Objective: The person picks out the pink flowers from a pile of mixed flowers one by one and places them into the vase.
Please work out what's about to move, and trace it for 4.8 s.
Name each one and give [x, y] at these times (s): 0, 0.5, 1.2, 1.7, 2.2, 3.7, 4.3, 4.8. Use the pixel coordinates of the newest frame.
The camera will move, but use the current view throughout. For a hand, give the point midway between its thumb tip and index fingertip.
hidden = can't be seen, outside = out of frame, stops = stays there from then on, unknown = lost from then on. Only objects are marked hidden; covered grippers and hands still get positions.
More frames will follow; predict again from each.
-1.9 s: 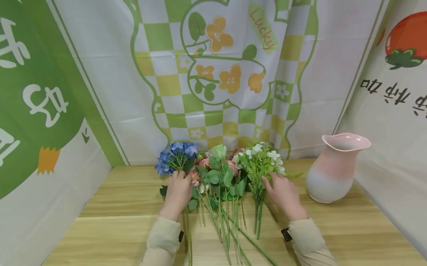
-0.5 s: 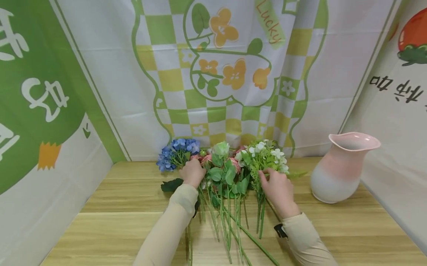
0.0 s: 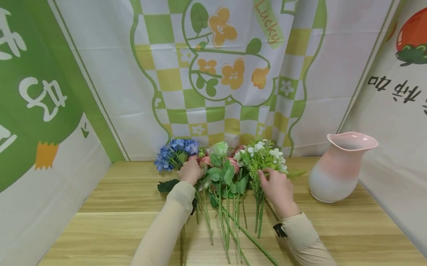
coral pink peony sprig: [205, 161] [204, 161] [206, 155] [207, 150] [208, 142] [196, 126] [200, 135] [205, 140]
left hand: [196, 168] [186, 171] [192, 169] [192, 161] [194, 152] [186, 139] [197, 149] [198, 157]
right hand: [253, 170] [254, 169] [253, 168] [251, 164] [250, 161] [234, 152] [225, 155] [218, 160]

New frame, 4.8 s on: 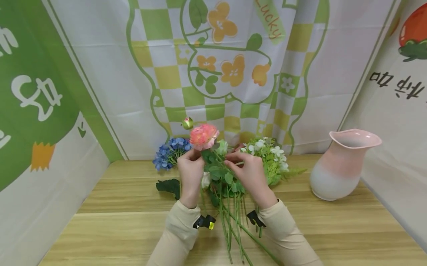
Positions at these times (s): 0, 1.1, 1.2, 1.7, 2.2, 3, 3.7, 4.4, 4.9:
coral pink peony sprig: [205, 139] [212, 146] [211, 147] [223, 135] [235, 113] [250, 94] [250, 90] [286, 89] [308, 90]
left hand: [199, 156] [207, 157] [207, 156] [194, 154] [175, 161] [156, 167] [150, 177] [135, 181] [135, 181]
right hand: [219, 159] [221, 163] [223, 162] [232, 152] [245, 128] [262, 105] [268, 96] [299, 98] [318, 103]

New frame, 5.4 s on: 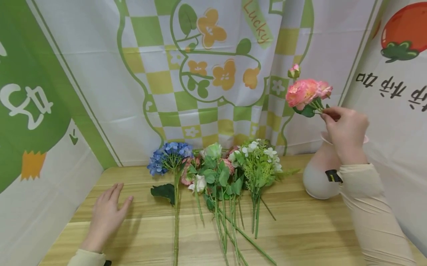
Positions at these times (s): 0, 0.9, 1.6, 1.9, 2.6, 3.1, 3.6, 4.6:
coral pink peony sprig: [308, 95] [317, 107] [318, 114] [321, 115] [324, 117] [327, 117] [326, 118] [329, 120]
left hand: [124, 188] [116, 189] [115, 189] unknown
right hand: [314, 111] [319, 122] [316, 131] [318, 132] [317, 123] [320, 126] [320, 127] [289, 138]

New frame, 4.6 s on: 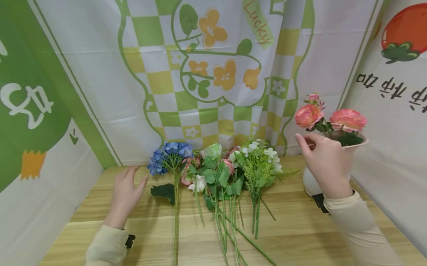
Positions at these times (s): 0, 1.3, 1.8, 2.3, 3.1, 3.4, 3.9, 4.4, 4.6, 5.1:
pale pink rose sprig: [190, 168] [190, 168] [190, 168] [190, 168] hidden hidden [201, 159] [201, 156] [202, 155] [203, 153]
left hand: [140, 169] [167, 152] [183, 154] [191, 158] [191, 159] [191, 160] [192, 159] [190, 159] [190, 160] [189, 156]
right hand: [290, 138] [257, 152] [252, 156] [251, 156] [253, 155] [253, 156] [252, 159] stops

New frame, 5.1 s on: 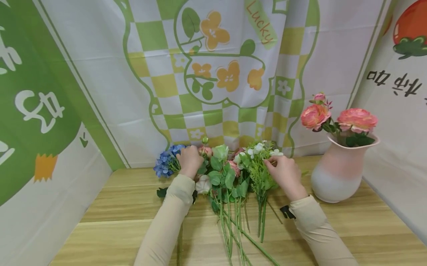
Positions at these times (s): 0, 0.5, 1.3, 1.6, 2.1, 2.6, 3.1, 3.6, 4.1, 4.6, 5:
pale pink rose sprig: [205, 155] [208, 149] [207, 145] [204, 143] [201, 143] [192, 142] [193, 143] [196, 142] [199, 142] [202, 142] [203, 142]
left hand: [194, 158] [191, 149] [197, 143] [198, 142] [197, 141] [194, 140] [199, 142] [201, 143] [207, 143] stops
right hand: [257, 161] [258, 160] [258, 159] [257, 155] [243, 150] [232, 149] [225, 155] [222, 159] stops

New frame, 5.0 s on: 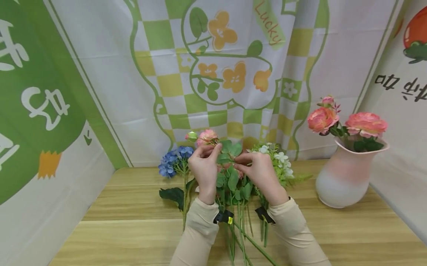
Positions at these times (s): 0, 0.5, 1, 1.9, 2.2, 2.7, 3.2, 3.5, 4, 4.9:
pale pink rose sprig: [214, 144] [215, 144] [216, 143] [224, 147] [230, 146] [234, 143] [238, 142] [238, 141] [241, 140] [264, 130]
left hand: [214, 145] [214, 145] [217, 144] [205, 147] [197, 150] [183, 153] [163, 157] [155, 160] [152, 157] [157, 164]
right hand: [227, 162] [228, 163] [230, 161] [238, 157] [243, 156] [246, 153] [250, 151] [250, 150] [255, 149] [277, 139]

